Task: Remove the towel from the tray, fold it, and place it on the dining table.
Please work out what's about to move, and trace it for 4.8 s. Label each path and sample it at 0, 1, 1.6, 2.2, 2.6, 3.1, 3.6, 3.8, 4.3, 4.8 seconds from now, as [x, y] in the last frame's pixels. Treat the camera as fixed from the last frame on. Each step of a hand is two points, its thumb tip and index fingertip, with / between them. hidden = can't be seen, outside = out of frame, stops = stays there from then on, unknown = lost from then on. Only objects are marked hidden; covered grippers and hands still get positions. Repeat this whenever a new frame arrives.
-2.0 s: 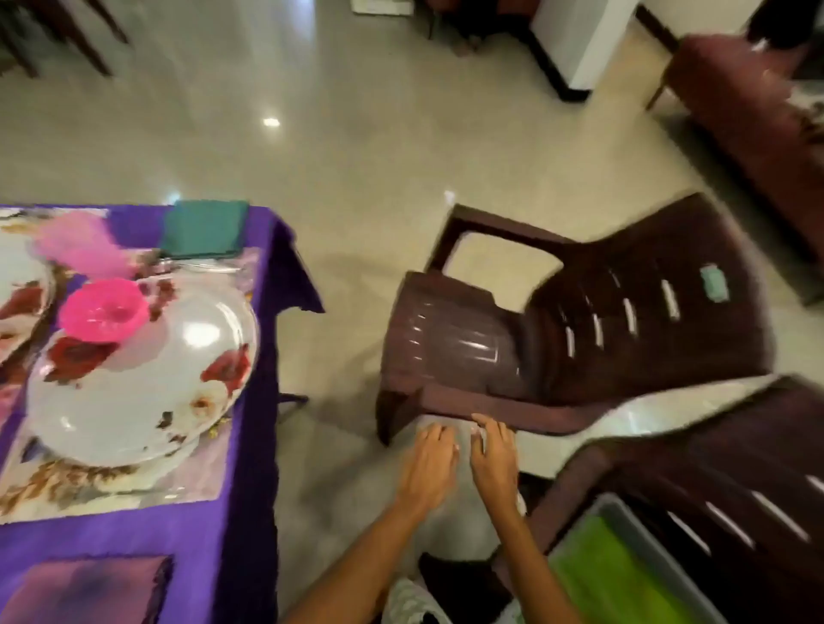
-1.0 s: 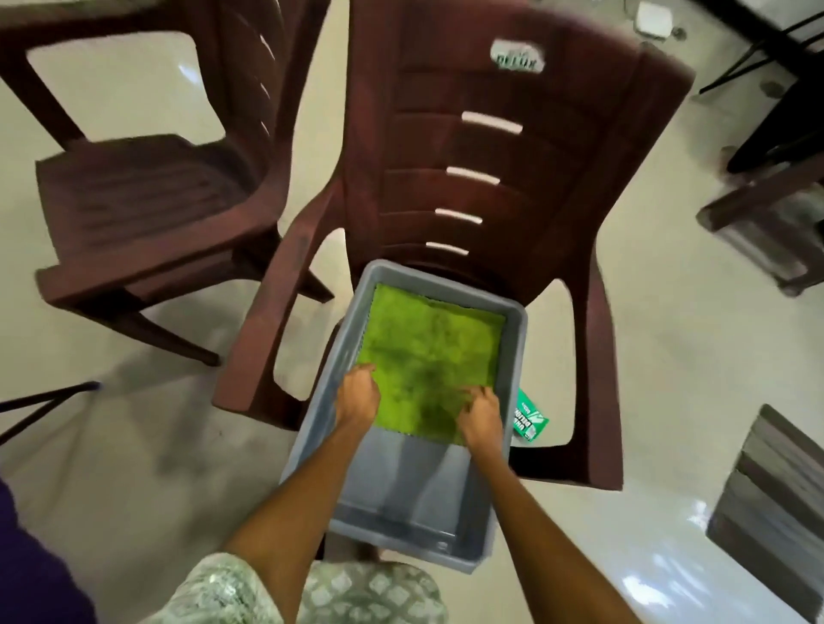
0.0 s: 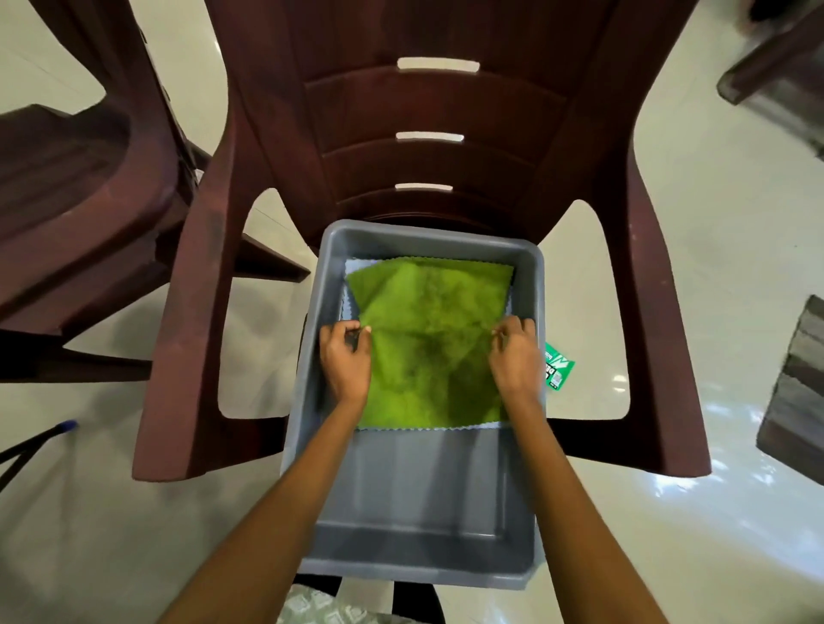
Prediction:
green towel: [429, 341] [393, 405] [394, 409] [407, 379] [422, 376] [420, 384] [411, 390] [425, 405] [414, 422] outside
left hand: [366, 331]/[360, 331] [315, 417]/[315, 422] [314, 407]/[310, 415] [335, 382]/[307, 378] [403, 397]/[409, 387] [403, 384]/[416, 372] [383, 376]/[390, 363] [384, 372]/[386, 366] [311, 346]/[299, 321] outside
right hand: [502, 332]/[504, 331] [512, 416]/[515, 402] [485, 419]/[469, 403] [480, 370]/[503, 355] [414, 403]/[426, 405] [456, 403]/[442, 366] [466, 412]/[474, 398] [479, 407]/[503, 397] [486, 374]/[479, 388] outside

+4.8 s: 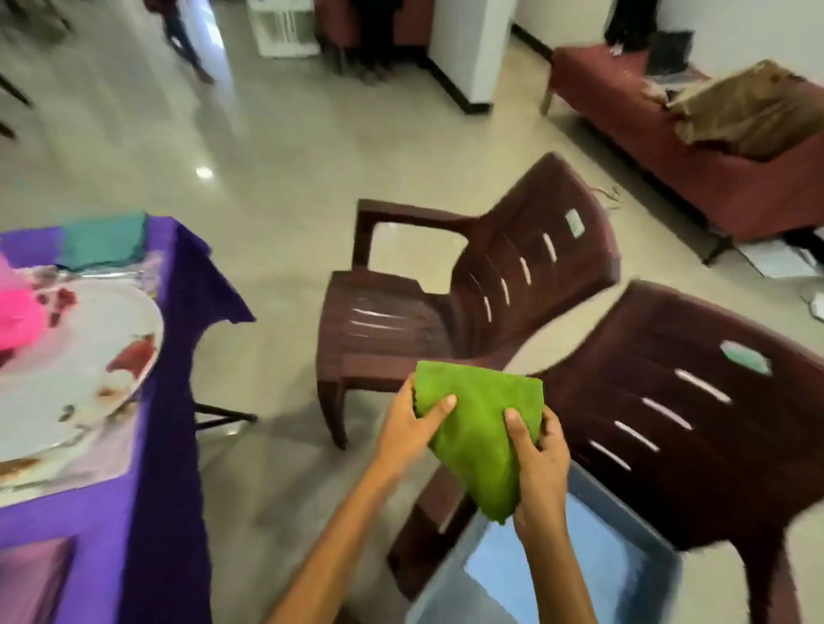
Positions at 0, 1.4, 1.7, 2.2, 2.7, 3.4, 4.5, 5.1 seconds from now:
green towel: [480, 427] [166, 171] [134, 149] [112, 128] [58, 120] outside outside outside
left hand: [457, 407]/[444, 386] [122, 151]/[126, 162] [87, 131]/[91, 143] [73, 123]/[79, 128] [14, 118]/[19, 128] outside outside outside
right hand: [499, 410]/[508, 406] [176, 135]/[182, 150] [137, 114]/[147, 126] [104, 98]/[111, 110] [39, 87]/[51, 99] outside outside outside

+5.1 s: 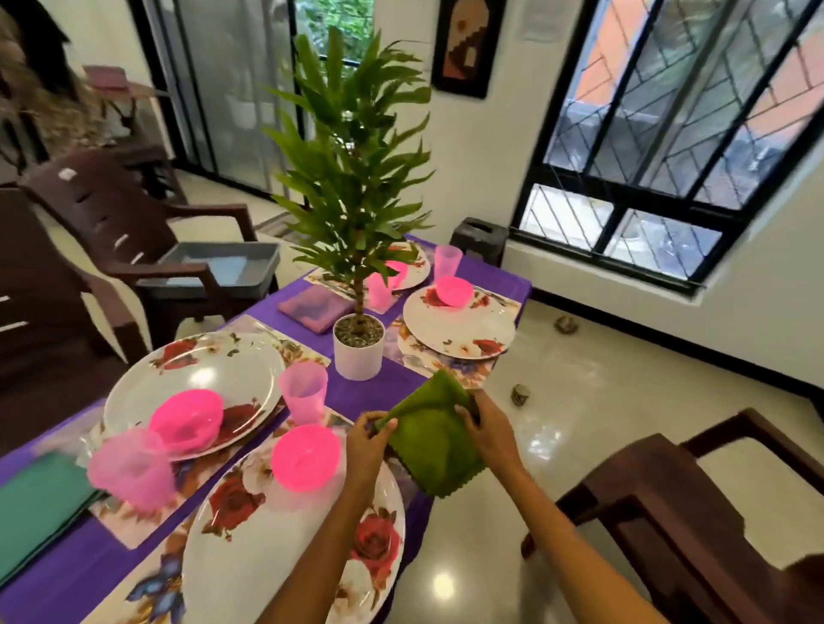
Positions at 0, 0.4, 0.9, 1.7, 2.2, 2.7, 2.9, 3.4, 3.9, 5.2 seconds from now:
green towel: [436, 435] [406, 394] [396, 399] [398, 399] [406, 386] hidden hidden hidden hidden hidden
left hand: [395, 422]/[389, 418] [372, 397]/[362, 392] [349, 402]/[335, 393] [395, 395]/[371, 383] [484, 302]/[472, 292] [536, 277]/[522, 274] [529, 265]/[517, 256] [506, 241]/[491, 236] [493, 235]/[477, 234] [337, 207]/[324, 210]
right hand: [455, 406]/[459, 400] [405, 378]/[414, 378] [402, 383]/[404, 374] [397, 390]/[383, 379] [497, 301]/[495, 297] [544, 282]/[546, 277] [537, 264]/[536, 263] [519, 244]/[516, 240] [500, 230]/[493, 228] [342, 200]/[331, 200]

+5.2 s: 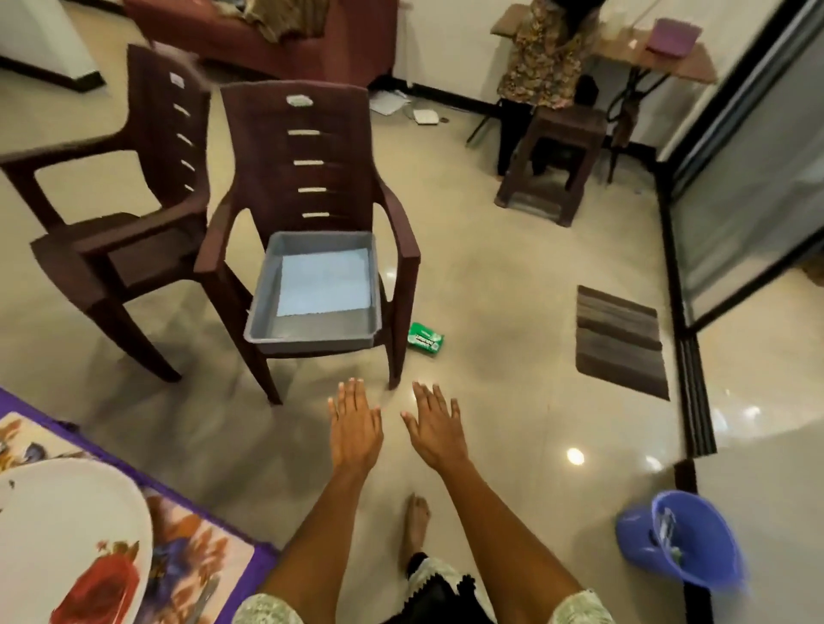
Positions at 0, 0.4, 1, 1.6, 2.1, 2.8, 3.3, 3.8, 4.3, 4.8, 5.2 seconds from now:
light blue towel: [324, 282] [324, 282] [324, 282] [323, 279] [325, 262] [324, 303] [320, 296] [317, 300] [300, 261] [287, 243] [264, 253]
left hand: [377, 406]/[357, 382] [343, 283]/[327, 285] [285, 292]/[285, 275] [283, 285]/[287, 279] [283, 263]/[282, 266] [274, 311]/[269, 313] [271, 314]/[271, 318] [268, 312]/[273, 319] [300, 273]/[299, 266] [286, 252]/[277, 241] [241, 234]/[245, 230]
right hand: [405, 411]/[416, 383] [365, 291]/[369, 284] [357, 272]/[346, 266] [354, 274]/[351, 271] [355, 250]/[356, 247] [345, 277]/[344, 277] [339, 267]/[336, 261] [326, 272]/[327, 270] [304, 270]/[305, 265] [296, 256]/[277, 245] [271, 254]/[260, 253]

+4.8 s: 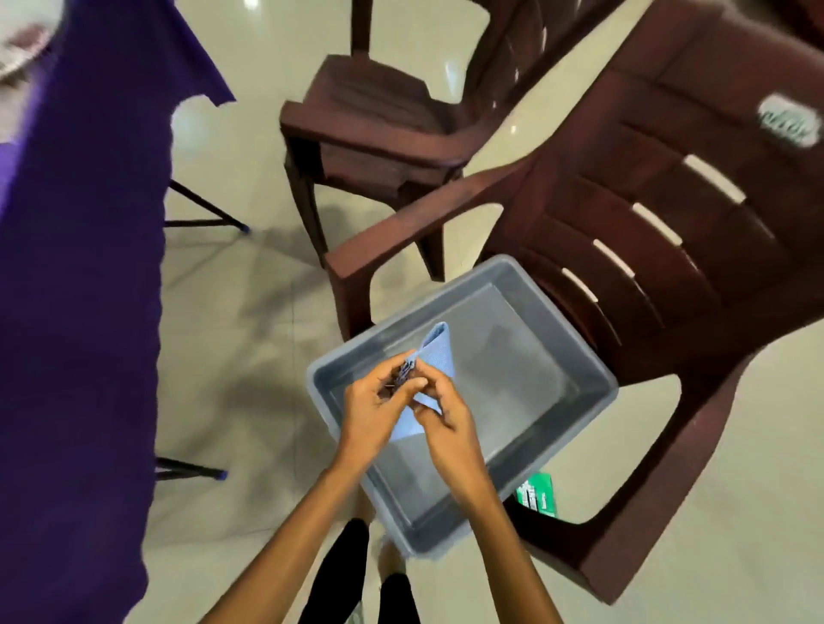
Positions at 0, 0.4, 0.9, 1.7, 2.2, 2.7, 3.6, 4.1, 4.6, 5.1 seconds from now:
light blue towel: [429, 371] [264, 465] outside outside outside outside outside outside outside outside
left hand: [418, 375]/[420, 353] [242, 412]/[256, 414] outside outside outside outside outside outside outside outside
right hand: [416, 402]/[406, 365] [305, 446]/[319, 400] outside outside outside outside outside outside outside outside

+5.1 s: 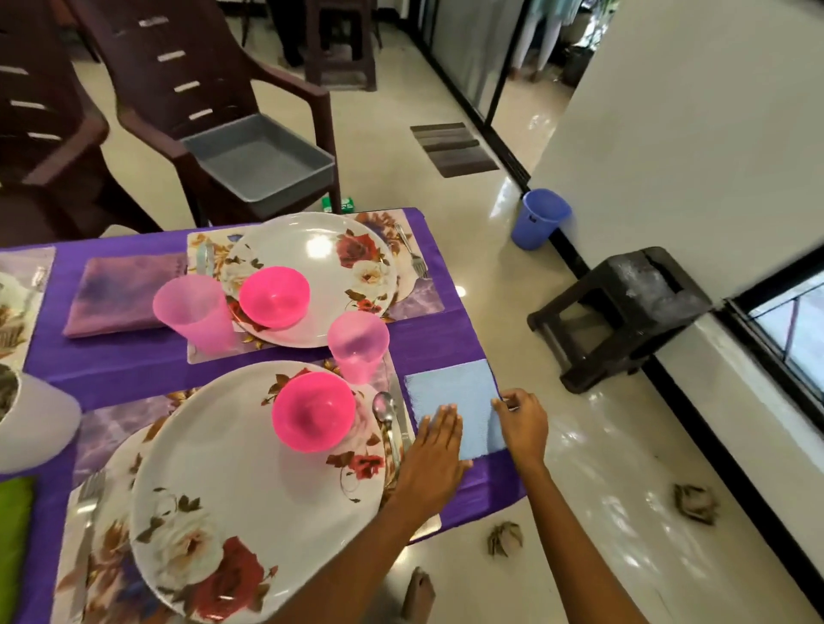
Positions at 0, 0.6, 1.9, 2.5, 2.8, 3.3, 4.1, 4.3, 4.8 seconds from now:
white floral plate: [257, 489] [257, 489] [278, 482] [254, 487] [252, 486] [254, 492] [244, 496] stops
steel table knife: [403, 418] [403, 418] [403, 418] [403, 418] [403, 418] [403, 418] [403, 418] [410, 435] [397, 437]
left hand: [468, 468]/[449, 445] [472, 431]/[447, 396] [132, 539]/[130, 523] [117, 561]/[116, 533] [132, 553]/[108, 514] [165, 550]/[134, 520] [384, 522]/[377, 469] [384, 522]/[376, 455] [392, 523]/[378, 457]
right hand: [497, 400]/[501, 401] [494, 372]/[499, 379] [380, 477]/[387, 461] [362, 465]/[370, 452] [363, 464]/[370, 449] [373, 459]/[375, 447] [399, 469]/[394, 457] [422, 449]/[419, 434] [405, 480]/[405, 450]

